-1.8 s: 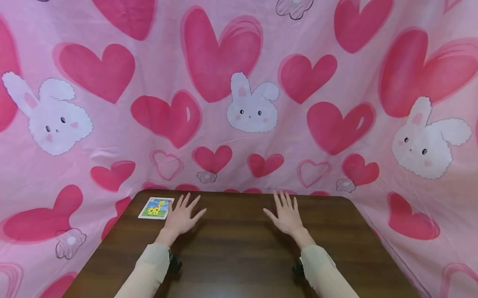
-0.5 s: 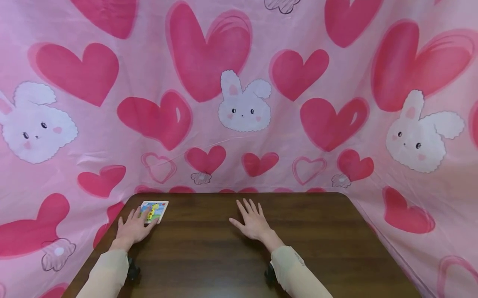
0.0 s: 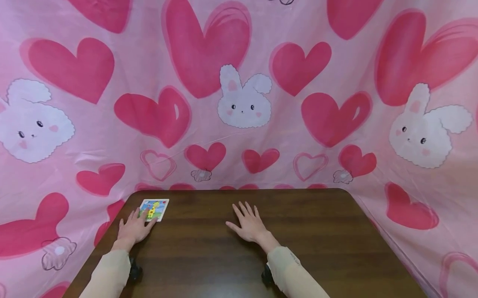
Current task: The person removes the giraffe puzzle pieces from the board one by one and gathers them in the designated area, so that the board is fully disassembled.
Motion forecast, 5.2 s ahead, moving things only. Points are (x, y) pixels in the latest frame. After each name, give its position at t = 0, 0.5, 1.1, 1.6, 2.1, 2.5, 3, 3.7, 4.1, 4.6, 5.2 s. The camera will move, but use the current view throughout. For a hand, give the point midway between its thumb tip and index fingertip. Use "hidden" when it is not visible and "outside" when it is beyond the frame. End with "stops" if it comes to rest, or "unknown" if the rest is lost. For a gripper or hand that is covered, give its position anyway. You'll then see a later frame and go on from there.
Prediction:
giraffe puzzle board: (152, 210) (161, 216) (178, 224) (182, 226) (183, 226) (191, 228) (207, 227) (223, 228) stops
blue and white sky puzzle piece: hidden hidden hidden (176, 218) (177, 218) (185, 219) (199, 219) (215, 220) stops
giraffe head puzzle piece: hidden hidden hidden (184, 219) (185, 219) (193, 220) (208, 220) (224, 221) stops
blue puzzle piece with red sun: hidden hidden hidden (192, 218) (193, 218) (201, 220) (216, 219) (232, 220) hidden hidden hidden
left hand: (148, 216) (156, 224) (176, 232) (173, 229) (174, 230) (182, 233) (198, 232) (214, 231) (211, 232) stops
right hand: (229, 216) (225, 220) (213, 226) (200, 227) (194, 229) (201, 231) (217, 230) (235, 231) (226, 222) (215, 223) (214, 224)

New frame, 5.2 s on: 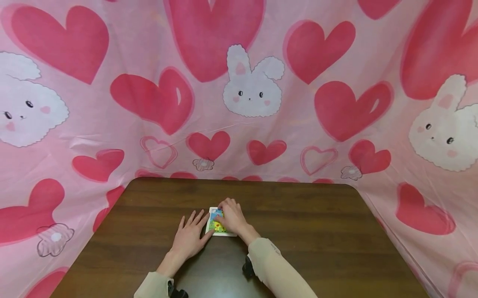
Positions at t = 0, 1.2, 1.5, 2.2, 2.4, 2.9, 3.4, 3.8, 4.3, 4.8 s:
blue and white sky puzzle piece: (215, 212) (215, 212) (215, 212) (215, 212) (215, 211) (215, 211) (223, 205) (245, 195) (260, 193) (260, 195)
right hand: (215, 216) (214, 216) (215, 215) (215, 214) (215, 215) (213, 215) (221, 209) (244, 198) (261, 195) (261, 197)

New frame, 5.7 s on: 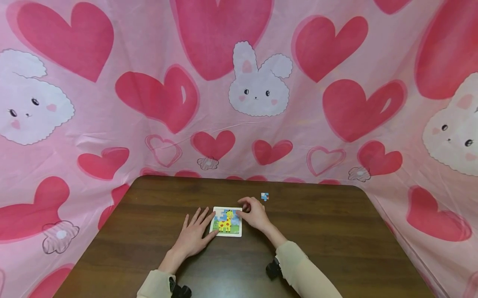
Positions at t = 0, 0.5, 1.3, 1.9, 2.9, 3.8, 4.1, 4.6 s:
giraffe head puzzle piece: (229, 214) (229, 214) (229, 213) (229, 213) (229, 213) (261, 198) (280, 192) (294, 193)
right hand: (237, 209) (223, 216) (221, 217) (226, 213) (229, 216) (265, 201) (284, 195) (298, 195)

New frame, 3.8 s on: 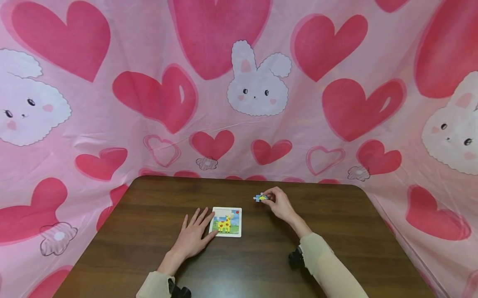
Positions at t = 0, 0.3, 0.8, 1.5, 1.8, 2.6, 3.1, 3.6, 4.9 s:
giraffe head puzzle piece: (260, 198) (279, 192) (294, 193) stops
right hand: (264, 200) (283, 195) (298, 195) (296, 196) (281, 198) (234, 215) (231, 219) (233, 215) (235, 215)

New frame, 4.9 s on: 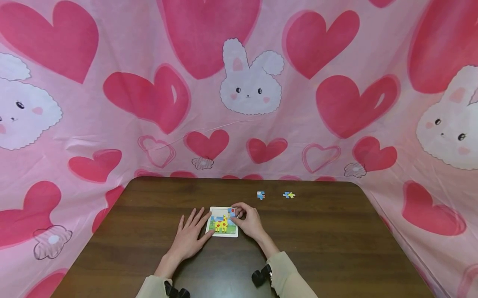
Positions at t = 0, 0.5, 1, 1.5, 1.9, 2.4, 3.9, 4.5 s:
blue puzzle piece with red sun: (232, 212) (233, 211) (246, 201) (277, 189) (301, 189) (310, 196) stops
right hand: (231, 215) (231, 214) (246, 201) (279, 188) (303, 188) (312, 195) (232, 217) (217, 225)

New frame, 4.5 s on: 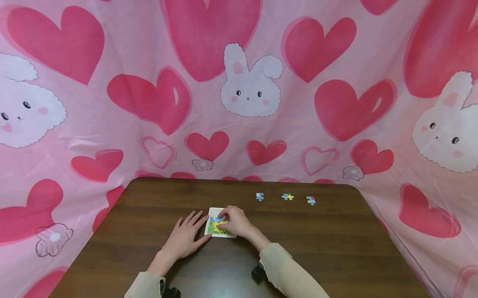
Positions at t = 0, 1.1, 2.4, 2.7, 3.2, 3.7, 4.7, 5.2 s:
blue, green and yellow puzzle piece: (214, 221) (214, 221) (215, 220) (221, 215) (238, 210) (255, 211) (264, 217) (264, 217)
right hand: (216, 225) (215, 225) (214, 223) (220, 218) (239, 214) (256, 215) (266, 219) (259, 218)

